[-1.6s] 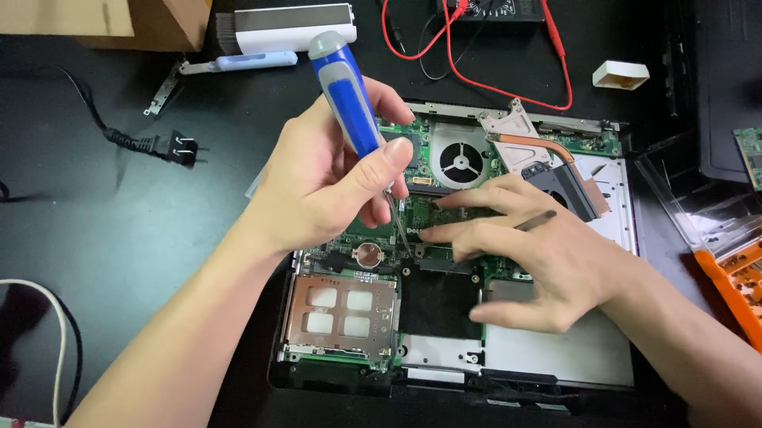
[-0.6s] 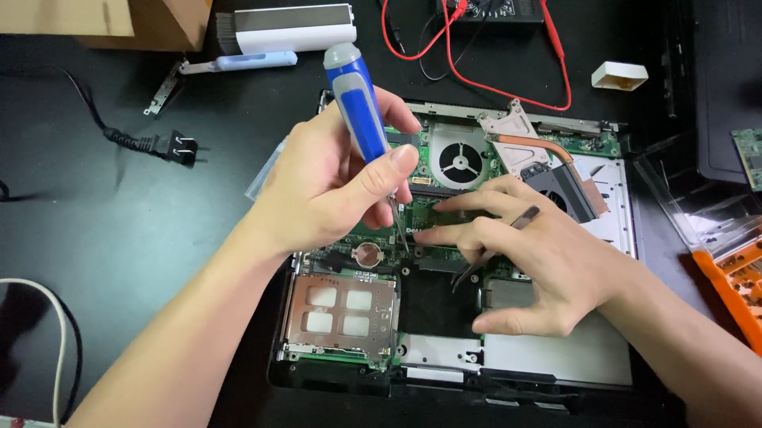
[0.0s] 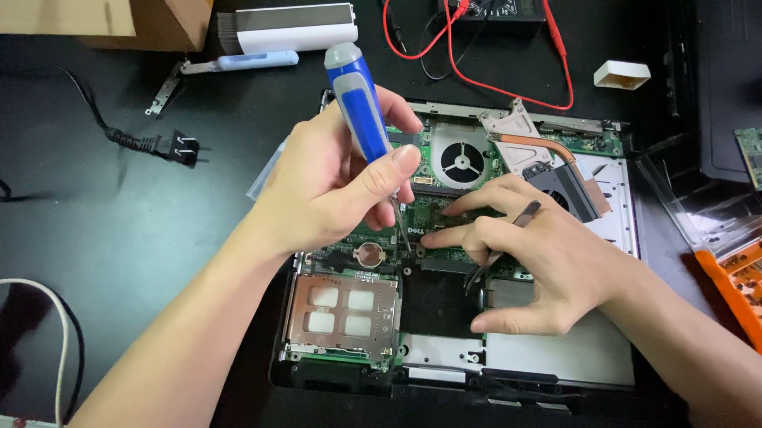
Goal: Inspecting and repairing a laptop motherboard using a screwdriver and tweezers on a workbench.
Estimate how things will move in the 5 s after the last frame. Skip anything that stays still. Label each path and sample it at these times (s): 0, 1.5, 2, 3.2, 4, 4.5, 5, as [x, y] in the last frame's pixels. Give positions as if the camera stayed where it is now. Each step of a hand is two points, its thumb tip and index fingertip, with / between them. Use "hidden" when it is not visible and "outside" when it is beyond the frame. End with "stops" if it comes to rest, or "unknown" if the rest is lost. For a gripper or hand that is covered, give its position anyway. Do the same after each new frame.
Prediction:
dark metal tweezers: [502, 244] [531, 209] [508, 215] stops
left hand: [414, 157]/[416, 132] [425, 160]/[412, 140] [424, 162]/[413, 142] [424, 159]/[411, 144] [426, 162]/[413, 147] [425, 160]/[412, 146] [427, 166]/[416, 154]
right hand: [468, 327]/[492, 268] [479, 221]/[487, 223] [459, 239]/[449, 227] [470, 221]/[453, 229] stops

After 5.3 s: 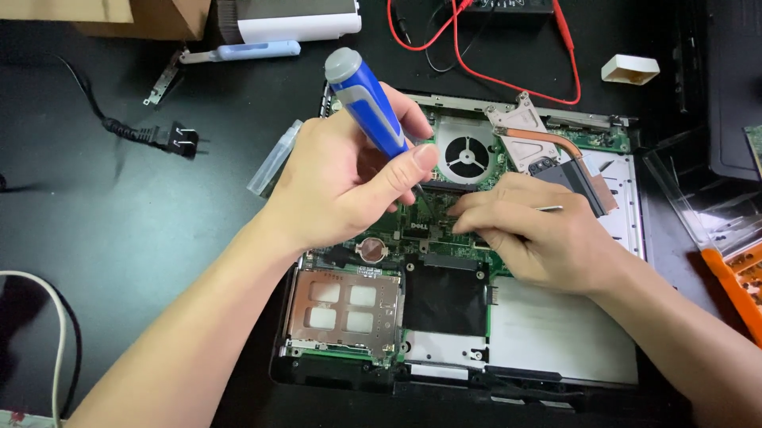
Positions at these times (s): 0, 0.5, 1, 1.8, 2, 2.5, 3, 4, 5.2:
left hand: [433, 157]/[424, 145] [437, 159]/[428, 147] [436, 158]/[426, 148] [443, 167]/[432, 156] [443, 166]/[429, 156] [447, 179]/[437, 168] stops

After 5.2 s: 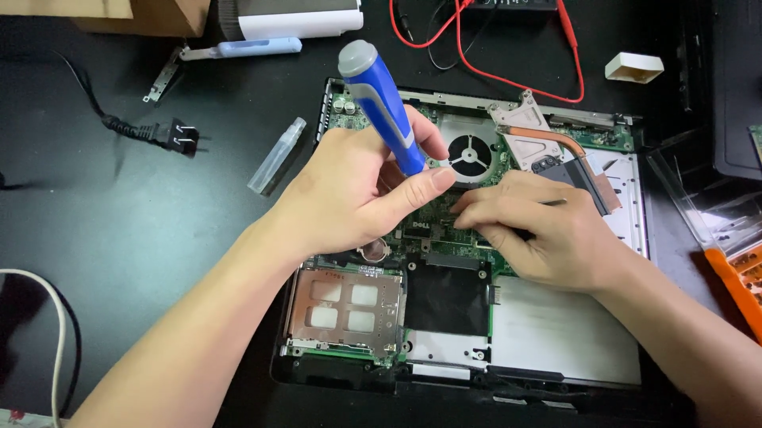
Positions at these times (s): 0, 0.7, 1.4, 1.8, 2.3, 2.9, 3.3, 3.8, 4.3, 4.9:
left hand: [449, 179]/[437, 164] [451, 181]/[435, 167] [450, 179]/[436, 169] [450, 179]/[436, 169] [449, 182]/[438, 170] [449, 181]/[438, 170] [451, 182]/[438, 170] [449, 188]/[438, 175] [450, 192]/[440, 178] [451, 198]/[443, 178]

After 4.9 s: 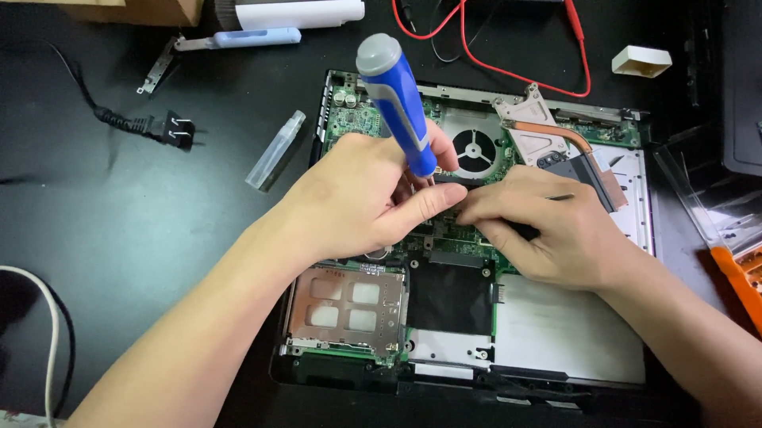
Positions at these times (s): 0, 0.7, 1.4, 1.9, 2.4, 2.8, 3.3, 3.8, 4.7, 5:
blue and gray screwdriver: [410, 131] [416, 133] [418, 132] [417, 132] [420, 131] [421, 132] [424, 130] [422, 128] [429, 123] [430, 122]
left hand: [457, 194]/[448, 173] [459, 197]/[447, 179] [457, 197]/[445, 184] [458, 199]/[444, 182] [456, 198]/[445, 184] [456, 198]/[445, 185] [457, 204]/[444, 187] [453, 206]/[443, 185] [450, 210]/[442, 189] [451, 212]/[442, 187]

